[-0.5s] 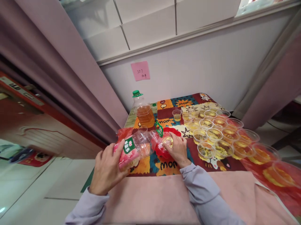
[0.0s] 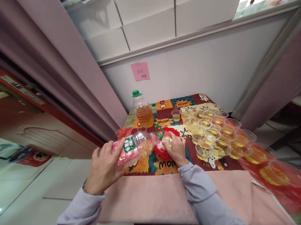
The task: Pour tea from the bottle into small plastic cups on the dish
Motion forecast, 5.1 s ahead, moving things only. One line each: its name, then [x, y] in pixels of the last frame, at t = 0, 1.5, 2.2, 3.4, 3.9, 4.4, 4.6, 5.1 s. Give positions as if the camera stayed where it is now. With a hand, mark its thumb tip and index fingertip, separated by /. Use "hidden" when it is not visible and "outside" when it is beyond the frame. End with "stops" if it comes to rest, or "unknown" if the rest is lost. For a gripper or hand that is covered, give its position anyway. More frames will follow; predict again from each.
clear bottle with pink label and green handle: [134, 148] [133, 144] [131, 144] [132, 143] stops
left hand: [122, 162]/[124, 140] [124, 156]/[124, 136] [123, 155]/[123, 135] [121, 154]/[123, 134] stops

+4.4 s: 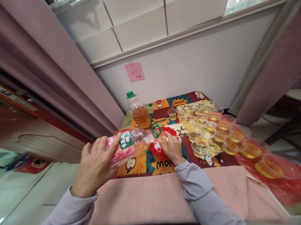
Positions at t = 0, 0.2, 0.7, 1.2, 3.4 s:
clear bottle with pink label and green handle: [128, 144] [128, 144] [128, 144] [129, 145] [122, 144]
left hand: [116, 156]/[119, 137] [115, 157]/[119, 137] [116, 157]/[120, 135] [116, 157]/[120, 135] [133, 155]/[112, 150]
right hand: [162, 141]/[165, 133] [162, 141]/[165, 133] [161, 141]/[164, 133] [161, 141]/[164, 132] [160, 138]/[159, 129]

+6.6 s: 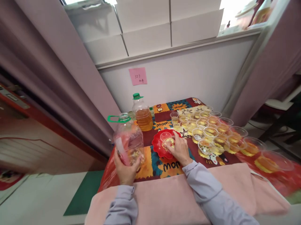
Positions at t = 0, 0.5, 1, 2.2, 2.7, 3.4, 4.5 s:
clear bottle with pink label and green handle: [129, 141] [139, 146] [137, 147] [137, 144] [137, 144] [138, 143] [140, 141]
left hand: [137, 156]/[115, 147] [131, 166]/[128, 143] [126, 161]/[130, 139] [125, 158]/[131, 136] [124, 157]/[130, 136] [127, 154]/[132, 133] [126, 152]/[134, 132]
right hand: [166, 144]/[172, 131] [166, 143]/[168, 136] stops

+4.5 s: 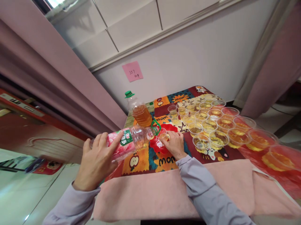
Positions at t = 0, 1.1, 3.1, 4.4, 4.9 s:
clear bottle with pink label and green handle: [128, 141] [128, 140] hidden [129, 126] [129, 126]
right hand: [162, 138]/[165, 134] [161, 138]/[165, 133] [164, 166]/[166, 172] [157, 142]/[159, 126] [159, 139]/[160, 126]

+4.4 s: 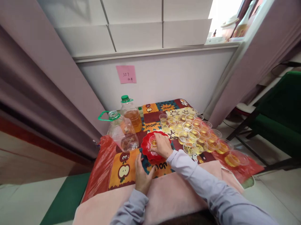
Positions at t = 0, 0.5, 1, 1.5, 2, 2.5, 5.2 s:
right hand: [151, 149]/[153, 134] [154, 146]/[155, 134] [153, 145]/[156, 137] [155, 145]/[157, 135] [158, 150]/[160, 138] [184, 164]/[182, 165] [154, 218]/[159, 221]

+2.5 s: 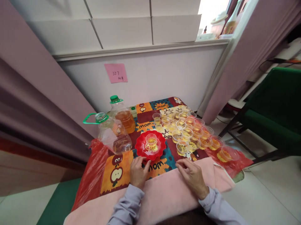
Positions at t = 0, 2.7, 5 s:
right hand: [177, 164]/[176, 165] outside [156, 183]/[162, 190]

